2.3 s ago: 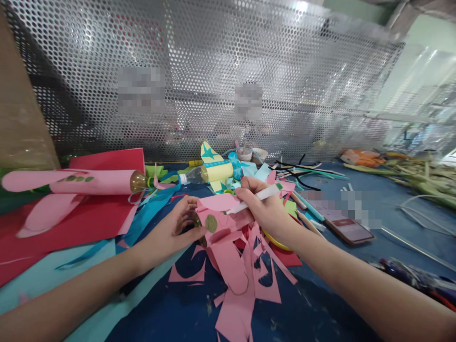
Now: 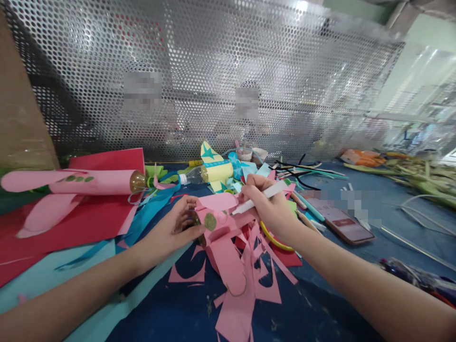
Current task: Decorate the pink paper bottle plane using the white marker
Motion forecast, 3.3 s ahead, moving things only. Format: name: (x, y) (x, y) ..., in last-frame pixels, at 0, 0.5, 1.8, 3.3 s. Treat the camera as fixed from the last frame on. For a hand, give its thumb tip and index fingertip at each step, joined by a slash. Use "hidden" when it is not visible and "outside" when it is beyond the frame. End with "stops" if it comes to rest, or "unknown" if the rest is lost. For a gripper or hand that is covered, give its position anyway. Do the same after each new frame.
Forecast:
white marker: (259, 198) (254, 200) (252, 200) (249, 201)
right hand: (240, 190)/(255, 198) (235, 193)/(248, 202) (233, 189)/(246, 200) (230, 192)/(246, 202)

